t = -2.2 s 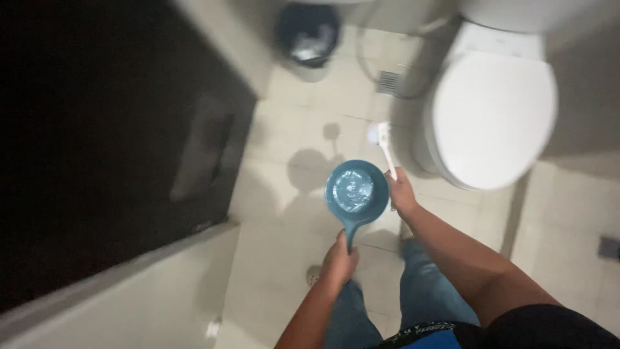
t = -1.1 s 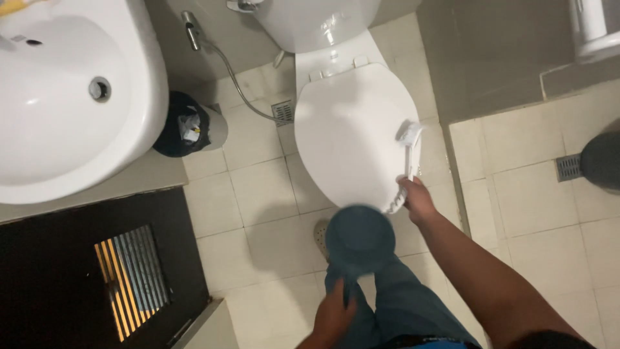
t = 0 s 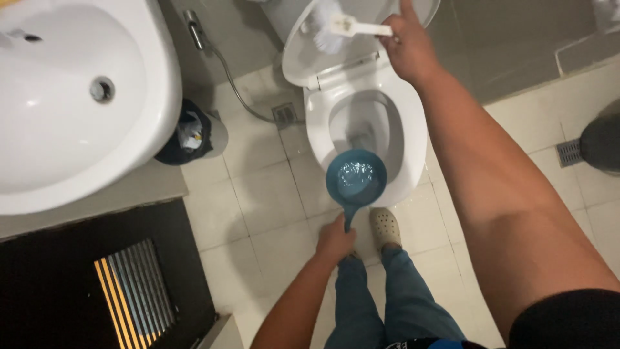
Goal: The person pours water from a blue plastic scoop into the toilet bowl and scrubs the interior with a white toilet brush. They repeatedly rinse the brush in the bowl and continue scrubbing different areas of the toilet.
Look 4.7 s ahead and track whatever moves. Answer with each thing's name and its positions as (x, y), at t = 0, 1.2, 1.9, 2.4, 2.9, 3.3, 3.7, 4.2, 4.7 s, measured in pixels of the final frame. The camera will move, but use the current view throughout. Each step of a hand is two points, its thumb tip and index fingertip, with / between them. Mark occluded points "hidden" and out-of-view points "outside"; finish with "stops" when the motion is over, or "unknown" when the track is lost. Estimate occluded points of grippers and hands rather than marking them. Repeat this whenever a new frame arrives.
blue plastic water scoop: (356, 180) outside outside outside outside stops
white toilet brush: (356, 28) (149, 150) (14, 65) (39, 87) (30, 88) (32, 84) (26, 86) outside (41, 46)
white toilet lid: (354, 29) (358, 15) stops
pink and silver sachet: hidden outside outside outside outside outside outside outside (5, 81)
left hand: (353, 228)/(349, 214) outside/(170, 291) (31, 192)/(27, 155) (33, 172)/(41, 139) outside outside outside outside/(2, 65) (38, 97)/(65, 93)
right hand: (380, 37)/(383, 37) (200, 173)/(202, 163) (52, 74)/(64, 67) (73, 89)/(72, 84) (63, 94)/(61, 87) (66, 87)/(61, 78) (56, 87)/(53, 79) outside/(18, 56) (71, 93)/(77, 82)

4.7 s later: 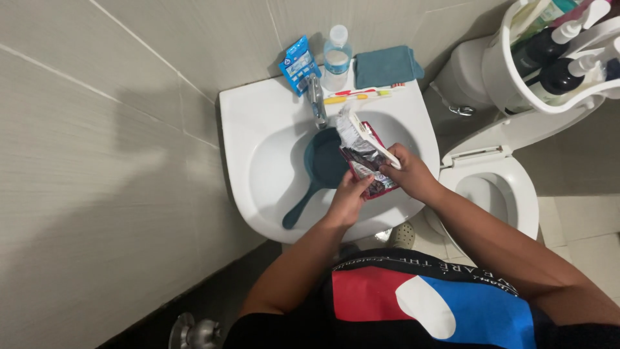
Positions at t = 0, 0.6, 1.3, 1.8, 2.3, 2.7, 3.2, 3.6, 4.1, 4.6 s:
blue plastic water scoop: (325, 163) (325, 163) (325, 163) (325, 163) (325, 163) (335, 153) (358, 147) (408, 154) (614, 229) outside
white toilet brush: (369, 139) (366, 141) (365, 147) (382, 139) (381, 135) (348, 142) (369, 153) (399, 151) (546, 199) (589, 247)
pink and silver sachet: (369, 163) (370, 173) (336, 161) (254, 60) (285, 49) stops
left hand: (376, 173)/(368, 167) (369, 165)/(366, 167) (331, 162)/(331, 164) (243, 73)/(243, 71) (269, 102)/(264, 102) (324, 204)/(320, 201) (336, 202)/(336, 193) (360, 206)/(357, 194) (486, 251)/(469, 234) (553, 290)/(534, 272)
right hand: (380, 169)/(388, 163) (382, 174)/(387, 168) (378, 172)/(384, 171) (389, 167)/(394, 166) (386, 165)/(387, 160) (372, 156)/(371, 146) (390, 167)/(387, 154) (430, 176)/(418, 163) (584, 239)/(559, 218) outside/(603, 264)

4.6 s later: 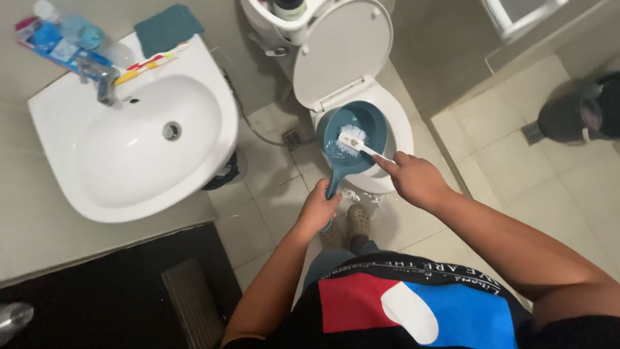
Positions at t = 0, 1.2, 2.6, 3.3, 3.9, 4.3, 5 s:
blue plastic water scoop: (352, 140) (398, 140) (357, 147) (347, 146) (351, 141) (315, 164) (384, 119)
white toilet brush: (362, 147) (417, 128) (397, 155) (385, 168) (377, 174) (379, 124) (420, 64)
white toilet seat ring: (364, 138) (364, 138) (364, 138) (364, 138) (367, 139) (370, 116) (370, 116)
left hand: (340, 195)/(334, 184) (396, 194)/(379, 185) (367, 189)/(360, 186) (356, 187)/(354, 183) (362, 185)/(358, 181) (333, 222)/(328, 214) (373, 161)/(369, 171)
right hand: (395, 174)/(378, 159) (452, 140)/(440, 134) (411, 158)/(403, 151) (391, 166)/(391, 167) (383, 175)/(388, 174) (385, 126)/(383, 120) (453, 84)/(452, 84)

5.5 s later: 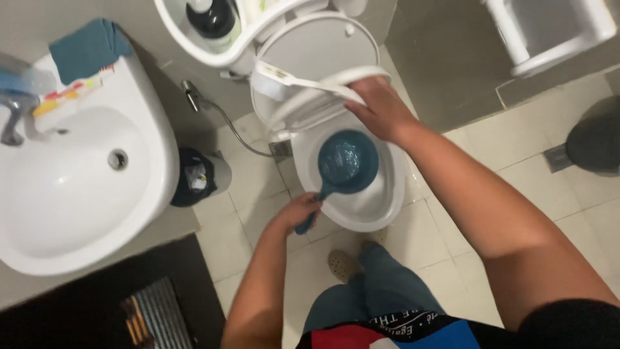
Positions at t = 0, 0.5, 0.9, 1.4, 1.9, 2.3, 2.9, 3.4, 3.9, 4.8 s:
blue plastic water scoop: (347, 164) (347, 177) (333, 176) (332, 164) (354, 156) (362, 159) (366, 151) (361, 162) (364, 164) (359, 153)
white toilet brush: (304, 83) (281, 89) (348, 152) (367, 182) (341, 192) (350, 189) (353, 183) (351, 185) (358, 188) (331, 185)
white toilet seat ring: (327, 100) (318, 79) (300, 65) stops
left hand: (321, 207)/(324, 205) (316, 210)/(320, 206) (302, 202)/(302, 200) (305, 197)/(303, 193) (316, 169)/(322, 158) (323, 167)/(333, 158) (327, 166)/(339, 152) (319, 166)/(335, 157) (322, 166)/(338, 158) (322, 172)/(334, 155)
right hand: (341, 103)/(345, 93) (319, 83)/(325, 73) (361, 178)/(371, 175) (365, 207)/(373, 206) (350, 206)/(351, 199) (356, 203)/(358, 195) (357, 198)/(362, 194) (358, 199)/(363, 193) (364, 206)/(369, 198) (342, 195)/(344, 191)

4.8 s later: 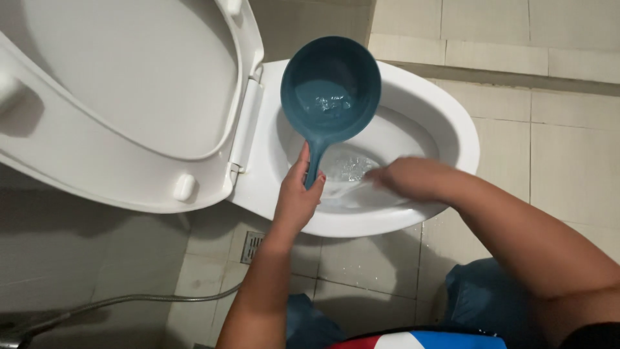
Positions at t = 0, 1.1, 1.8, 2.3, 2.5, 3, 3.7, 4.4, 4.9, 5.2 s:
blue plastic water scoop: (330, 92) (314, 93) (313, 96) (311, 96) (327, 101) (336, 103) (332, 102) (324, 97) stops
white toilet brush: (351, 188) (358, 162) (362, 126) (362, 149) (370, 159) (381, 129) (367, 153) (377, 123) (367, 143) (376, 123)
left hand: (322, 178)/(306, 143) (313, 183)/(297, 148) (313, 185)/(296, 151) (312, 185)/(297, 150) (317, 187)/(305, 152) (322, 188)/(311, 154) (320, 183)/(307, 152) stops
right hand: (380, 178)/(374, 175) (373, 172)/(377, 168) (389, 146)/(374, 137) (395, 146)/(386, 143) (394, 147)/(389, 146) (392, 137)/(390, 135) (399, 145)/(398, 147) (397, 139)/(389, 131) (398, 146)/(393, 145) (398, 136)/(388, 131)

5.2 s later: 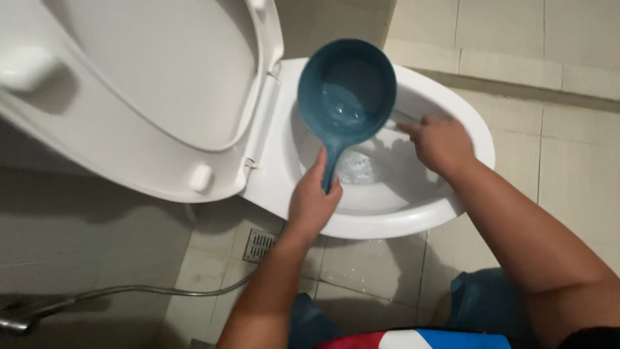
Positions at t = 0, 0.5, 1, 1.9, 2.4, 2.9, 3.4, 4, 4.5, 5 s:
blue plastic water scoop: (346, 95) (345, 94) (319, 90) (305, 86) (320, 88) (310, 83) (302, 80) (301, 82) (304, 85) (307, 85)
white toilet brush: (391, 125) (378, 153) (351, 150) (343, 143) (356, 131) (366, 157) (357, 132) (351, 135) (343, 156) (341, 181)
left hand: (338, 183)/(323, 147) (333, 179)/(321, 144) (322, 175)/(305, 142) (316, 171)/(296, 142) (326, 170)/(305, 143) (318, 171)/(297, 137) (314, 173)/(291, 139) (314, 175)/(292, 140) (315, 177)/(294, 142) (317, 178)/(297, 142)
right hand: (413, 139)/(402, 133) (407, 156)/(401, 150) (379, 144)/(377, 140) (367, 139)/(363, 140) (371, 132)/(368, 134) (374, 146)/(378, 150) (375, 134)/(371, 133) (375, 130)/(370, 131) (365, 160)/(362, 163) (372, 168)/(367, 174)

